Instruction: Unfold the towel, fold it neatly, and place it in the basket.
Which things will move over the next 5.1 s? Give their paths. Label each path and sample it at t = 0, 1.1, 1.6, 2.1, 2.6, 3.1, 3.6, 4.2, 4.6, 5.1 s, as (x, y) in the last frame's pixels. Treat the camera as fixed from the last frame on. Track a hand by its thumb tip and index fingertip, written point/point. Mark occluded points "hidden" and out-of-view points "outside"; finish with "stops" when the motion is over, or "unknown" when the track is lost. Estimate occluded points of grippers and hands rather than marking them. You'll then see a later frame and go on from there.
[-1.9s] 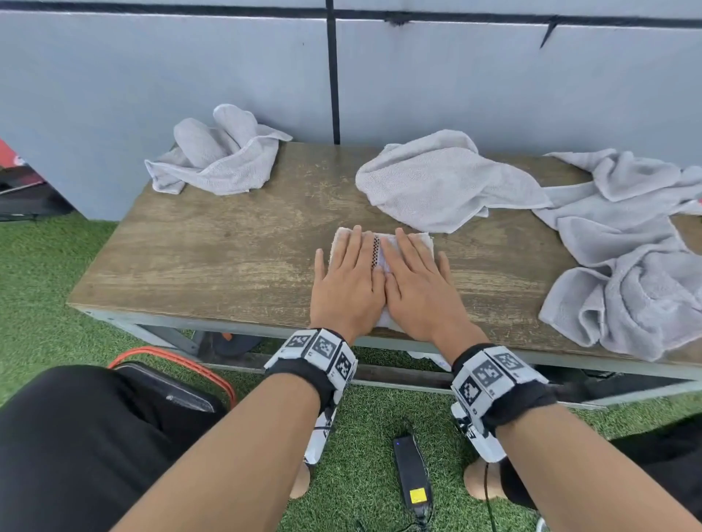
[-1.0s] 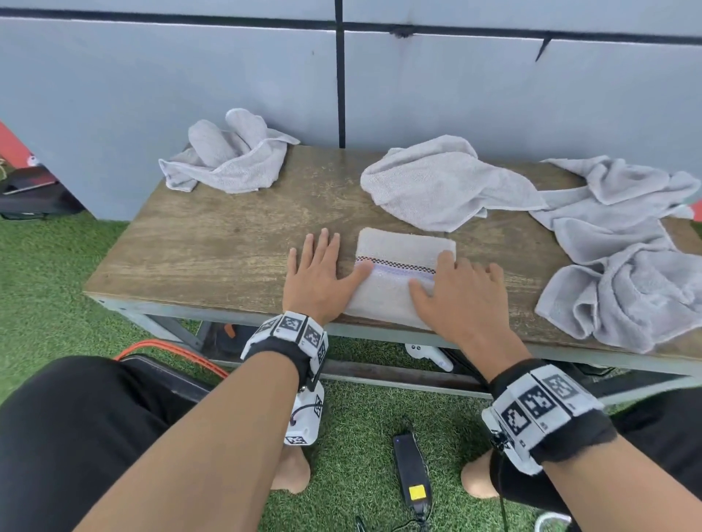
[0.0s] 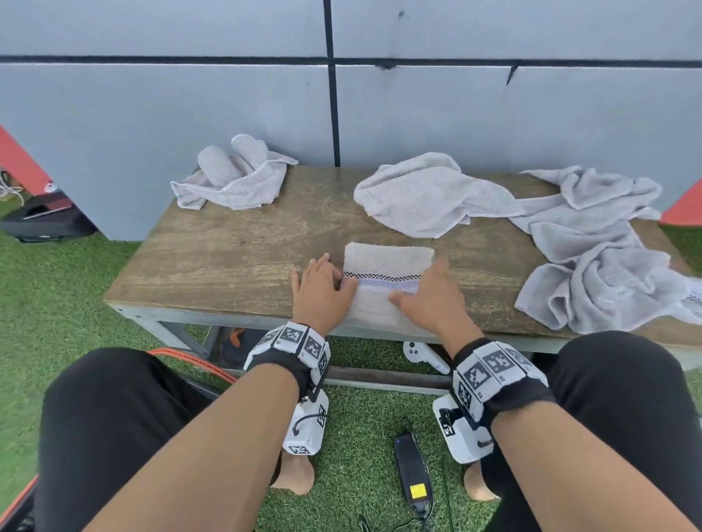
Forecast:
light grey towel with checkered stripe: (384, 287) (61, 264) (77, 434) (109, 487) (119, 500) (119, 494) (117, 501) (117, 501) (117, 501) hidden
left hand: (353, 280)/(345, 288) (39, 282)/(21, 267) (51, 468)/(21, 480) (92, 521)/(91, 503) (124, 522)/(104, 527) (111, 495)/(110, 505) (73, 411)/(79, 422) (115, 293)/(118, 311) (202, 210)/(198, 218) (221, 203)/(231, 205)
right hand: (390, 293)/(439, 259) (128, 248)/(138, 221) (105, 414)/(108, 396) (142, 451)/(129, 462) (148, 458)/(138, 463) (115, 433)/(117, 426) (82, 375)/(82, 373) (148, 286)/(148, 285) (228, 212)/(226, 207) (254, 207)/(252, 211)

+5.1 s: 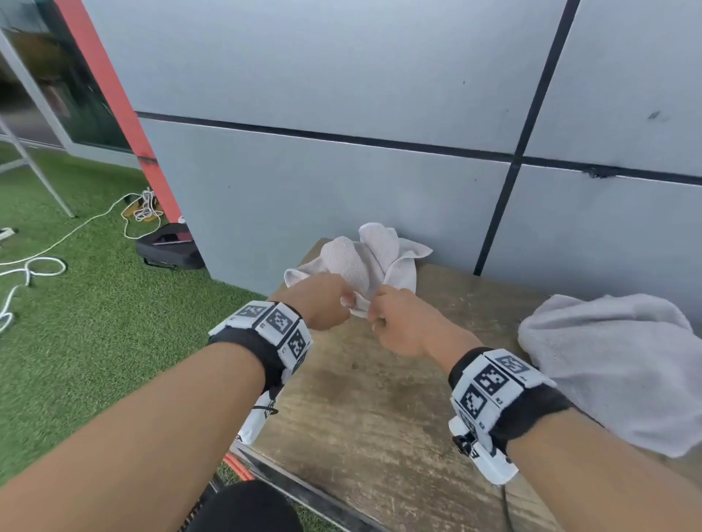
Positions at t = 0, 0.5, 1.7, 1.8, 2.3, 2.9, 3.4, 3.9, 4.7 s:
light grey towel with checkered stripe: (362, 263) (406, 313) (484, 338) (483, 346) (466, 364) (459, 375) (467, 359) (463, 367) (449, 351)
left hand: (341, 307)/(350, 309) (348, 302)/(361, 313) (509, 362)/(546, 376) (541, 353)/(566, 372) (576, 346)/(570, 354) (565, 318)/(551, 330) (544, 305)/(533, 313) (583, 307)/(573, 318) (456, 224)/(452, 237)
right hand: (380, 323)/(374, 322) (522, 292)/(496, 280) (594, 517)/outside (619, 487)/(608, 512) (614, 370)/(626, 395) (545, 375)/(579, 408) (571, 405)/(604, 441) (541, 414)/(607, 455) (635, 418)/(623, 424)

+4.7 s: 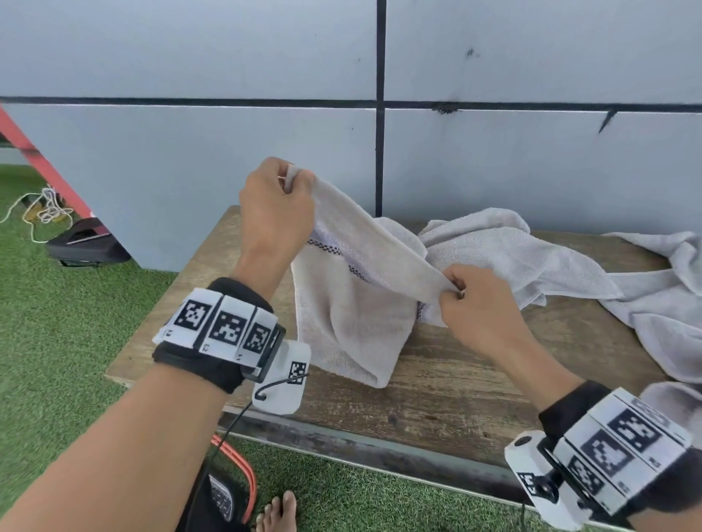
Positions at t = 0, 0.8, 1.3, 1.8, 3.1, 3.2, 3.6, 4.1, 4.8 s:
light grey towel with checkered stripe: (356, 285) (357, 303) (354, 305) (346, 314) (350, 126) (355, 115) (357, 95) (354, 104) (351, 168)
left hand: (300, 168)/(302, 179) (307, 247)/(299, 253) (335, 316)/(321, 313) (336, 365)/(327, 349) (271, 71)/(284, 84) (272, 33)/(274, 44) (257, 4)/(248, 14) (259, 16)/(244, 24) (238, 133)/(227, 136)
right hand: (457, 296)/(451, 303) (453, 278)/(431, 274) (389, 316)/(380, 308) (370, 358)/(359, 360) (414, 66)/(434, 88) (430, 49)/(437, 73) (462, 19)/(441, 31) outside (443, 136)/(446, 143)

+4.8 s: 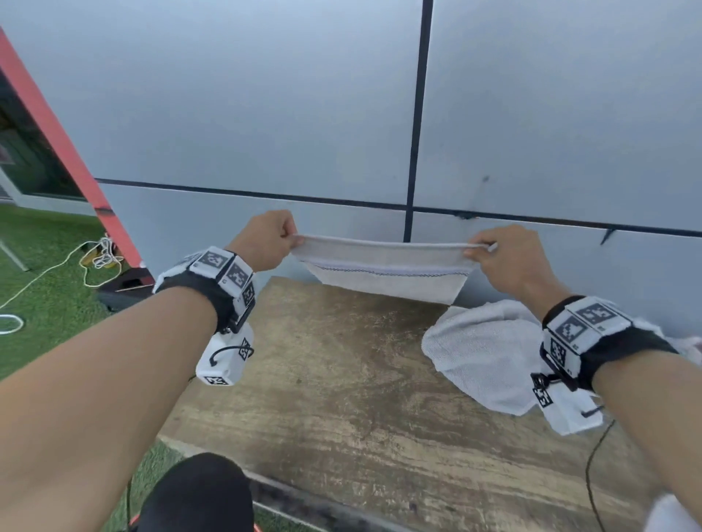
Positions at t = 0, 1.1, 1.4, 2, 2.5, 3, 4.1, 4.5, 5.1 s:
light grey towel with checkered stripe: (386, 271) (398, 507) (389, 474) (383, 381) (386, 398) (381, 390) (424, 463) (429, 474) (431, 479)
left hand: (297, 238)/(290, 241) (257, 464)/(240, 489) (265, 408)/(258, 426) (300, 301)/(292, 311) (311, 329)/(306, 328) (322, 340)/(311, 338) (444, 429)/(443, 426) (448, 427)/(443, 422) (448, 426)/(436, 424)
right hand: (463, 250)/(466, 256) (547, 458)/(549, 459) (514, 398)/(512, 406) (431, 279)/(441, 287) (414, 317)/(418, 315) (417, 297)/(436, 308) (464, 423)/(460, 393) (461, 420)/(457, 421) (447, 428)/(450, 426)

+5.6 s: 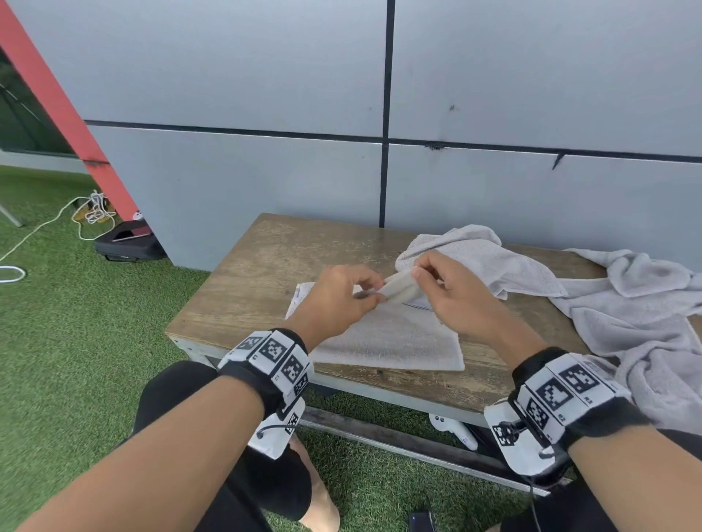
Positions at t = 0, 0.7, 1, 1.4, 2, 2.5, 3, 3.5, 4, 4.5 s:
light grey towel with checkered stripe: (386, 331) (407, 333) (411, 334) (409, 337) (408, 339) (401, 330) (329, 182) (315, 294) (328, 326) (336, 316)
left hand: (382, 297)/(384, 296) (368, 304)/(364, 305) (341, 297)/(338, 304) (327, 285)/(336, 292) (329, 277)/(330, 283) (326, 261)/(325, 266) (223, 121)/(219, 125) (239, 311)/(230, 314) (245, 325)/(239, 329) (266, 280)/(261, 285)
right hand: (413, 269)/(415, 283) (463, 238)/(460, 253) (507, 238)/(499, 250) (518, 258)/(512, 264) (524, 266)/(519, 278) (518, 257)/(514, 269) (446, 110)/(447, 123) (419, 274)/(422, 290) (413, 291)/(417, 307) (412, 273)/(414, 283)

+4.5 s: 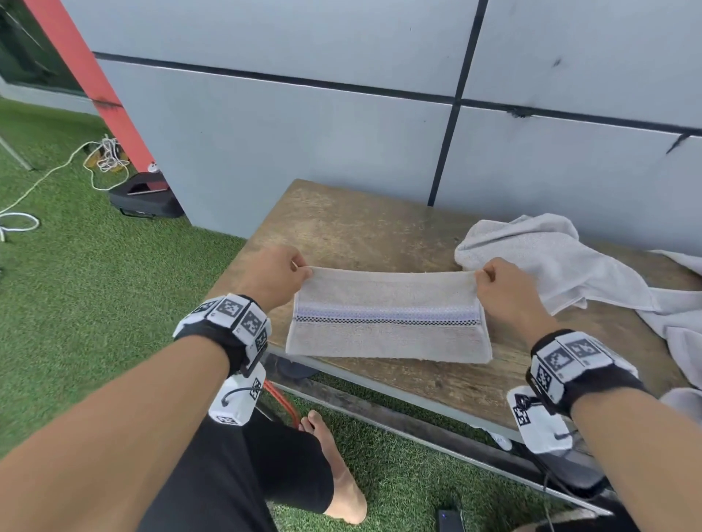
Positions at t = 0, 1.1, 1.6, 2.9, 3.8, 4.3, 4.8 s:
light grey towel with checkered stripe: (389, 315) (388, 318) (394, 321) (440, 360) (438, 356) stops
left hand: (310, 266)/(304, 272) (315, 277)/(311, 276) (314, 274)/(309, 270) (340, 347)/(317, 364) (425, 334)/(421, 311) (433, 340)/(429, 304) (420, 335)/(413, 298)
right hand: (482, 271)/(483, 283) (458, 279)/(458, 280) (475, 287)/(481, 283) (549, 403)/(572, 432) (460, 356)/(458, 336) (451, 351)/(457, 314) (464, 348)/(476, 313)

